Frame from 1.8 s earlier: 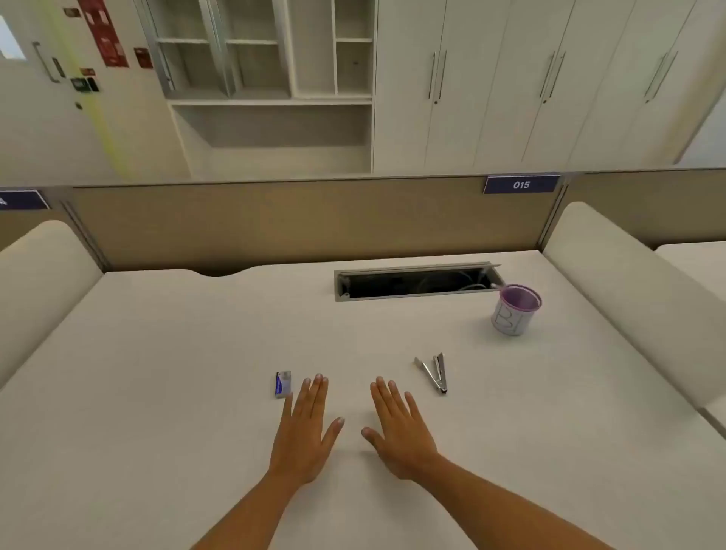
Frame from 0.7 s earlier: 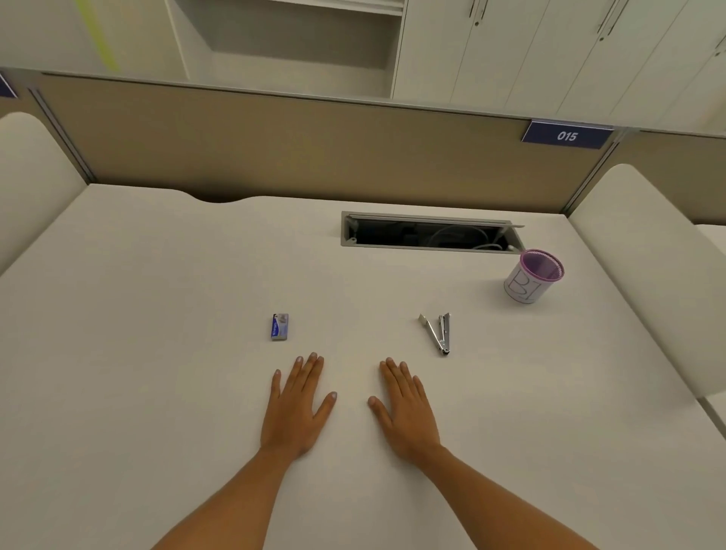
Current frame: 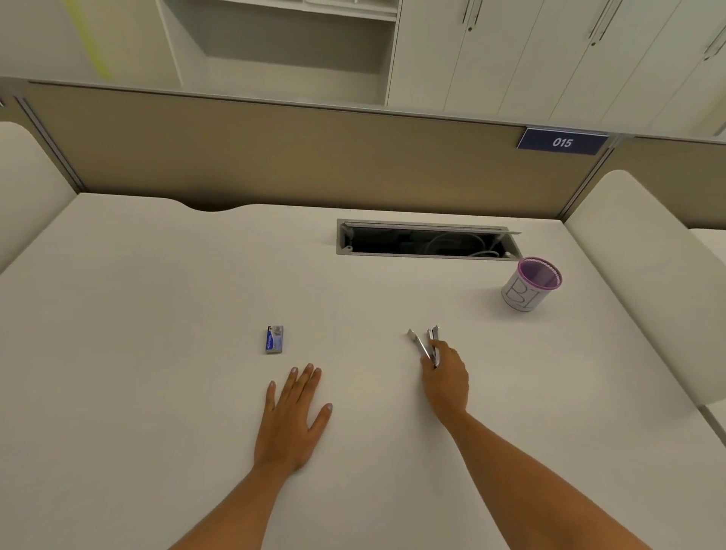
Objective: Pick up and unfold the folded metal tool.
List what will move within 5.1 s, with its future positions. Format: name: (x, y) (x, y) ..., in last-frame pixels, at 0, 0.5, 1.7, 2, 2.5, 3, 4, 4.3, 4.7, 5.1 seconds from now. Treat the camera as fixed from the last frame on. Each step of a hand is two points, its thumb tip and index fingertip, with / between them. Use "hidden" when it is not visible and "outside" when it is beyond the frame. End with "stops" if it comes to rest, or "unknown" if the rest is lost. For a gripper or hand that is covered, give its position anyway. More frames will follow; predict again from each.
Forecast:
silver metal stapler: (429, 347) (406, 345) (366, 365) (360, 367) (363, 362) (372, 363) (389, 395) (399, 385) (414, 368) (409, 347)
left hand: (325, 405)/(315, 368) (322, 399)/(314, 367) (367, 364)/(374, 345) (365, 366)/(373, 350) (367, 364)/(375, 348) (381, 368)/(375, 346) (380, 364)/(373, 377) (382, 363)/(378, 403) (337, 347)/(368, 390) (340, 340)/(364, 351)
right hand: (429, 360)/(430, 345) (408, 360)/(413, 352) (354, 389)/(357, 354) (362, 387)/(353, 363) (369, 381)/(357, 366) (379, 376)/(365, 363) (382, 379)/(372, 384) (400, 379)/(386, 379) (463, 336)/(445, 334) (470, 314)/(462, 294)

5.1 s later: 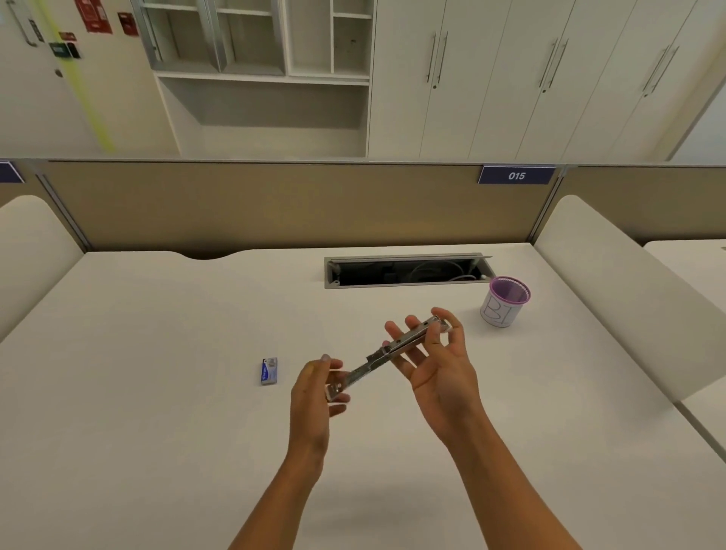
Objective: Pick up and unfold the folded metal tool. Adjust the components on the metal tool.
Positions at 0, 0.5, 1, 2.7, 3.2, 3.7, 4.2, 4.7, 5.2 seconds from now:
silver metal stapler: (383, 356) (382, 340) (378, 363) (366, 354) (367, 350) (377, 378) (364, 389) (363, 383) (373, 369)
left hand: (323, 356)/(346, 365) (375, 346)/(395, 354) (364, 347)/(382, 347) (338, 321)/(371, 306) (305, 333)/(335, 324) (373, 357)/(386, 373) (366, 342)/(386, 384) (372, 338)/(374, 387) (373, 340)/(372, 389)
right hand: (431, 322)/(424, 306) (392, 309)/(385, 285) (379, 312)/(377, 306) (386, 324)/(369, 325) (420, 322)/(410, 314) (414, 324)/(395, 318) (391, 323)/(382, 317) (381, 326)/(380, 321) (381, 331)/(380, 328)

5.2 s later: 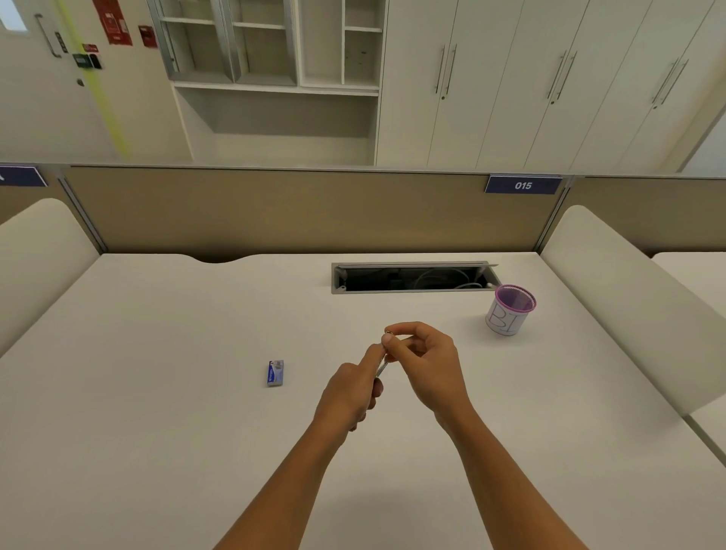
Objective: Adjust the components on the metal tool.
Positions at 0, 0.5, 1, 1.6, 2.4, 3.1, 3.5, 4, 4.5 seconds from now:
silver metal stapler: (378, 371) (380, 376) (379, 374) (378, 381) (372, 386) (370, 394) (369, 396) (363, 402) (358, 407)
left hand: (378, 343)/(376, 391) (377, 347)/(389, 394) (377, 348)/(385, 395) (382, 348)/(383, 394) (376, 362)/(377, 404) (371, 375)/(374, 411) (370, 375)/(373, 412) (369, 376)/(380, 409) (367, 375)/(385, 387)
right hand: (386, 334)/(385, 331) (388, 341)/(386, 335) (391, 339)/(397, 326) (392, 341)/(402, 330) (388, 363)/(375, 364) (386, 376)/(377, 374) (382, 378)/(376, 377) (383, 382)/(379, 377) (394, 366)/(389, 361)

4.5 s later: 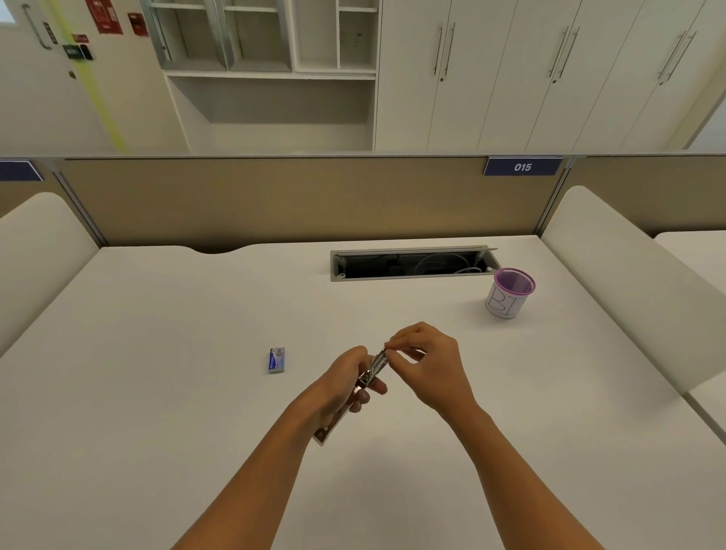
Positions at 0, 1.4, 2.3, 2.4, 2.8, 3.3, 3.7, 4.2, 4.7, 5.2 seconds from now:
silver metal stapler: (356, 390) (369, 363) (392, 375) (371, 361) (366, 393) (353, 390) (350, 392) (351, 388) (352, 383) (369, 369)
left hand: (364, 359)/(383, 370) (380, 371)/(384, 343) (389, 383)/(387, 372) (374, 367)/(372, 353) (369, 370)/(376, 380) (353, 358)/(373, 370) (357, 358)/(367, 376) (357, 355)/(367, 374) (357, 350)/(371, 362) (377, 349)/(381, 358)
right hand: (391, 350)/(387, 344) (396, 354)/(393, 347) (427, 354)/(380, 346) (428, 355)/(382, 347) (420, 347)/(380, 344) (364, 364)/(368, 339) (363, 358)/(365, 349) (364, 357)/(368, 354) (381, 342)/(388, 327) (459, 313)/(458, 310)

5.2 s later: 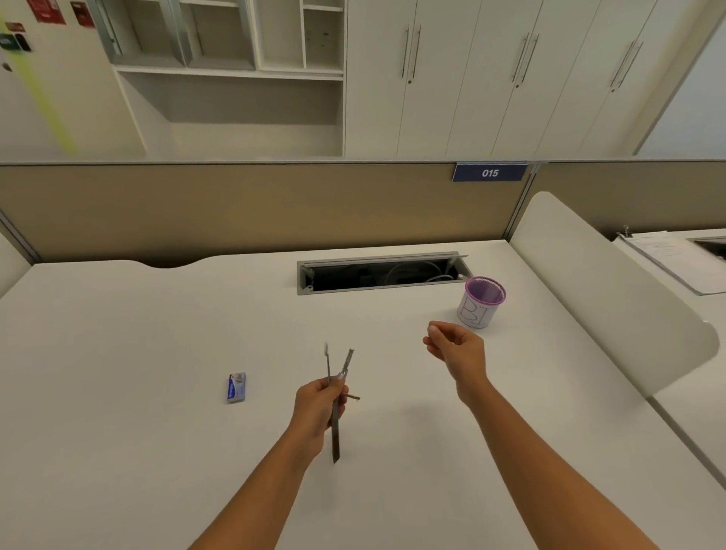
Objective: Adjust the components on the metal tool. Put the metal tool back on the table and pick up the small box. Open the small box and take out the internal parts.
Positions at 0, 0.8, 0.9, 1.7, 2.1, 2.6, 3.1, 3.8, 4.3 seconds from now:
silver metal stapler: (337, 397) (345, 392) (344, 391) (332, 393) (335, 414) (355, 421) (351, 422) stops
small blue staple box: (236, 387) (236, 387) (236, 387) (236, 387) (236, 387) (236, 387) (236, 387) (245, 403) (271, 466)
left hand: (345, 374)/(350, 384) (352, 371)/(353, 380) (350, 369)/(351, 378) (330, 374)/(333, 376) (335, 399)/(333, 406) (357, 404)/(343, 430) (322, 394)/(317, 411) (233, 425)/(239, 392) (247, 474)/(267, 458)
right hand: (430, 330)/(429, 326) (502, 288)/(496, 280) (503, 289)/(497, 280) (334, 436)/(346, 405) (360, 435)/(352, 427) (385, 430)/(376, 423) (385, 433)/(367, 413) (344, 429)/(339, 409) (300, 457)/(293, 439)

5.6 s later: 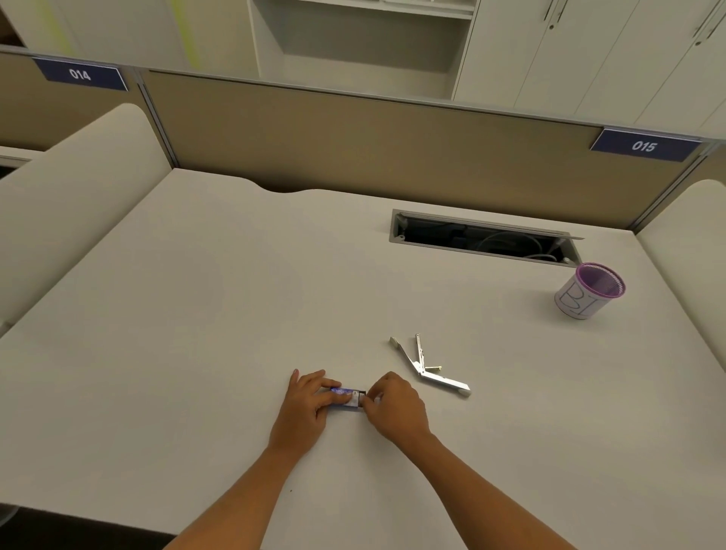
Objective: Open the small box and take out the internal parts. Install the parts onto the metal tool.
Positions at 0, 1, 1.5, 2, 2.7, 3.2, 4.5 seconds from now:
small blue staple box: (347, 398) (349, 395) (351, 392) (348, 391) (347, 391) (336, 347) (333, 326)
small strip of staples: hidden hidden hidden hidden (384, 380) (399, 399) (465, 403)
left hand: (326, 404)/(343, 393) (318, 397)/(345, 386) (345, 400)/(350, 388) (345, 399)/(351, 386) (348, 402)/(351, 384) (333, 362)/(334, 347) (444, 366)/(415, 356)
right hand: (364, 395)/(369, 395) (396, 386)/(397, 384) (375, 390)/(370, 393) (368, 391)/(366, 394) (371, 378)/(364, 376) (414, 383)/(407, 374) (469, 416)/(456, 408)

